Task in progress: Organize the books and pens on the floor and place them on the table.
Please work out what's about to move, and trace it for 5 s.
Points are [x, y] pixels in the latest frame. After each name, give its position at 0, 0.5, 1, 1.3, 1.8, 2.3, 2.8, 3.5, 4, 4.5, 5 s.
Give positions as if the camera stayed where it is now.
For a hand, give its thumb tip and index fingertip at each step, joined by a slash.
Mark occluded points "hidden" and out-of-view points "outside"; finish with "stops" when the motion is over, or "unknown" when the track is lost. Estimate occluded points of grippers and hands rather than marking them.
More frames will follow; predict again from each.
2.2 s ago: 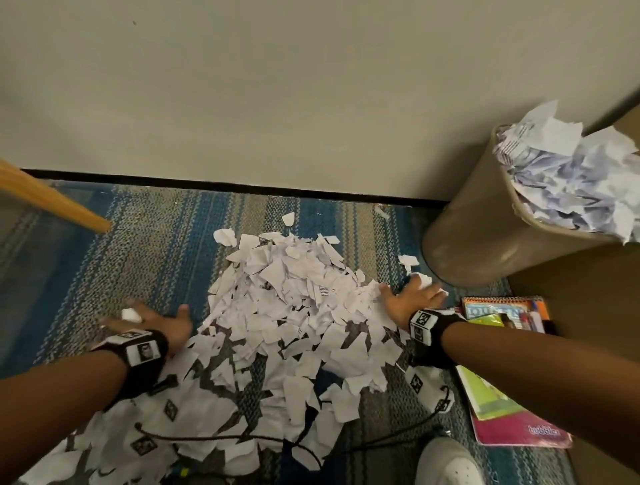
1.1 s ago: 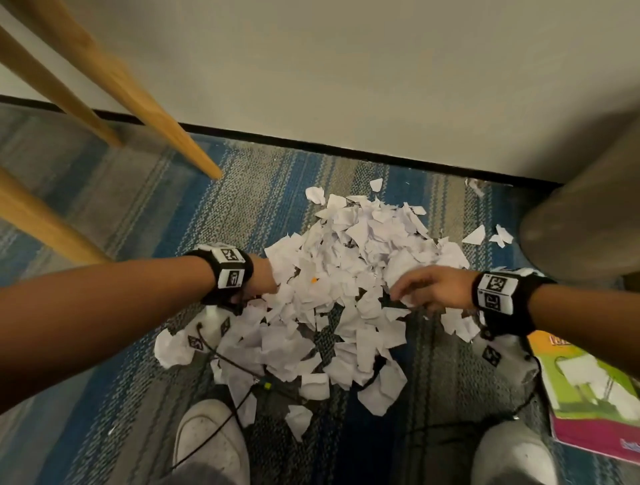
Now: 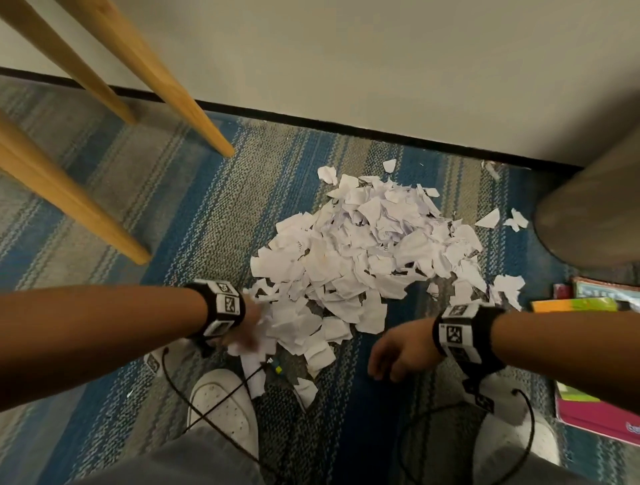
pile of torn white paper scraps: [355, 260] [367, 250] [366, 240] [363, 245] [364, 246] [366, 246] [366, 244] [375, 239] [371, 246] [380, 244] [383, 248]
left hand: [246, 346]/[233, 334] [236, 328]/[240, 328] [282, 290]/[266, 288] [259, 359]/[245, 322] [255, 362]/[272, 315] [275, 266]/[270, 259] [279, 278]/[285, 259] [295, 254]/[264, 242] [284, 191]/[258, 186] [326, 197]/[321, 172] [391, 187]/[390, 171]
right hand: [394, 375]/[371, 376] [357, 371]/[333, 373] [333, 329]/[313, 317] [335, 382]/[306, 381] [339, 356]/[318, 359] [329, 378]/[291, 381] [350, 335]/[322, 307] [361, 318]/[333, 300] [482, 226]/[510, 215] [474, 188]/[495, 170] [431, 202]/[430, 185]

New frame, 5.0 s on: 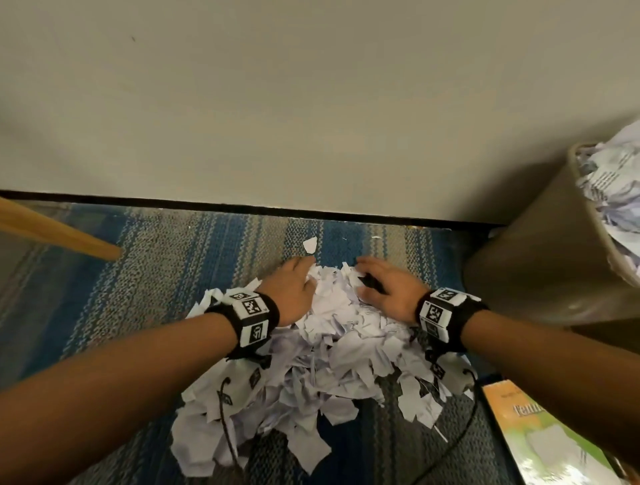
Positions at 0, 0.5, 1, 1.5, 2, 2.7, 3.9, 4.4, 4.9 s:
pile of torn white paper scraps: [315, 350] [322, 357] [300, 360] [289, 376] [289, 363] [488, 355] stops
handful of torn white paper: hidden hidden hidden hidden [295, 322] [300, 279] outside [619, 232] outside
left hand: [313, 278]/[311, 255] [343, 278]/[343, 261] [206, 298]/[191, 294] [283, 357]/[246, 269] [288, 364]/[282, 304] [263, 284]/[266, 277] [613, 227]/[605, 205] [569, 255]/[561, 225] [637, 240]/[623, 203]
right hand: [358, 288]/[356, 265] [384, 299]/[382, 275] [403, 357]/[436, 333] [329, 368]/[352, 265] [316, 360]/[299, 304] [328, 296]/[322, 265] [636, 269]/outside outside/[615, 236] outside

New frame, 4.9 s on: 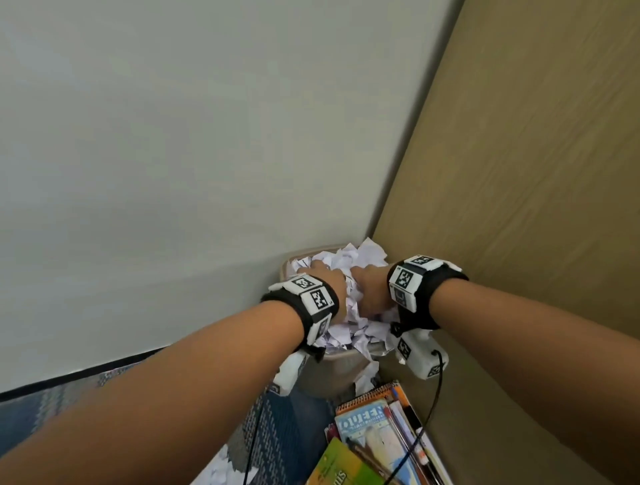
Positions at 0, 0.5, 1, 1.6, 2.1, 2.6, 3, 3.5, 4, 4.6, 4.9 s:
left hand: [337, 311]/[331, 285] [340, 305]/[337, 249] [327, 348]/[280, 278] [335, 331]/[337, 284] unknown
right hand: [360, 319]/[352, 280] [378, 264]/[350, 238] [368, 334]/[408, 291] [344, 320]/[345, 282] unknown

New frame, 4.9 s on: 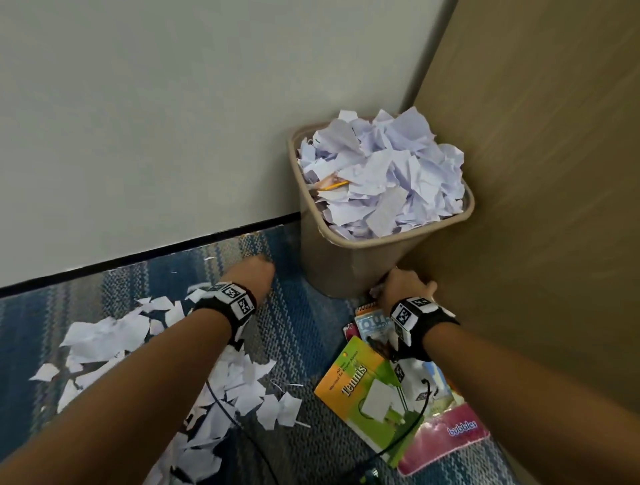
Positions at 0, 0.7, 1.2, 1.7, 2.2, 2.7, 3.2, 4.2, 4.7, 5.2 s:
pile of torn white paper scraps: [205, 385] [102, 453] [159, 417] [170, 416] [170, 416] [170, 416] [178, 407] [185, 421] [180, 421] [196, 402]
left hand: [261, 273]/[263, 270] [80, 364]/[81, 350] [73, 377]/[98, 328] [66, 380]/[94, 328] [68, 377]/[97, 339] [65, 382]/[91, 336] [73, 360]/[62, 334] [115, 392]/[106, 349] outside/[70, 438] outside/[79, 448]
right hand: [378, 286]/[382, 286] [280, 376]/[280, 385] [285, 341]/[285, 324] [342, 310]/[359, 292] [340, 304]/[363, 292] [341, 312]/[353, 312] [258, 344]/[276, 307] [168, 367]/[155, 337] [131, 372]/[125, 347] [247, 381]/[287, 336]

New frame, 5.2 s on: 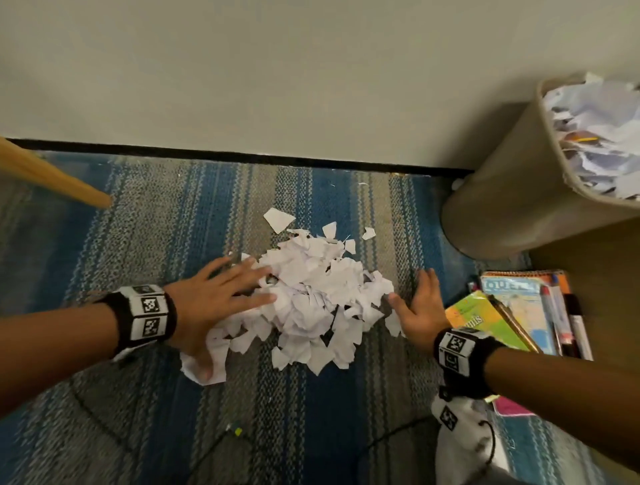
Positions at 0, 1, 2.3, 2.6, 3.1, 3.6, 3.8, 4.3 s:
pile of torn white paper scraps: [310, 300] [303, 286] [340, 268] stops
handful of torn white paper: hidden [302, 281] [539, 69] outside outside [636, 135] outside outside
left hand: [217, 379]/[273, 288] [291, 345]/[265, 244] [494, 87]/[506, 62] outside unknown
right hand: [389, 293]/[421, 272] [302, 333]/[337, 240] [495, 92]/[491, 87] outside unknown

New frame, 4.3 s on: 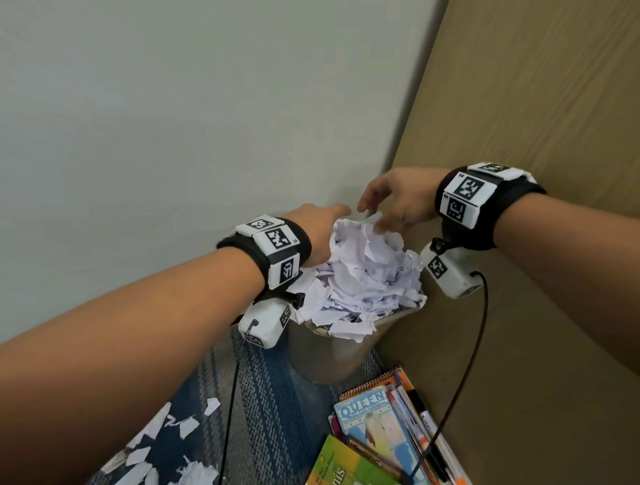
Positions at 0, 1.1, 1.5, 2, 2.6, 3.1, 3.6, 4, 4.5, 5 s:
pile of torn white paper scraps: [165, 455] [165, 455] [165, 455] [165, 455] [165, 455] [165, 455] outside outside stops
handful of torn white paper: [362, 265] [358, 276] [343, 273] [342, 283] [339, 273] stops
left hand: [323, 248]/[346, 211] [347, 299]/[348, 255] [328, 235]/[317, 210] [332, 264]/[337, 258] [294, 218]/[307, 213] [98, 415]/[97, 400] [124, 444]/[114, 406] [112, 421]/[108, 385] stops
right hand: [373, 231]/[359, 211] [358, 233]/[341, 240] [368, 250]/[385, 243] [344, 284]/[351, 262] [348, 229]/[339, 221] [205, 416]/[226, 375] [175, 431]/[200, 389] [248, 320]/[288, 307] [233, 345]/[264, 333] [262, 326]/[284, 307]

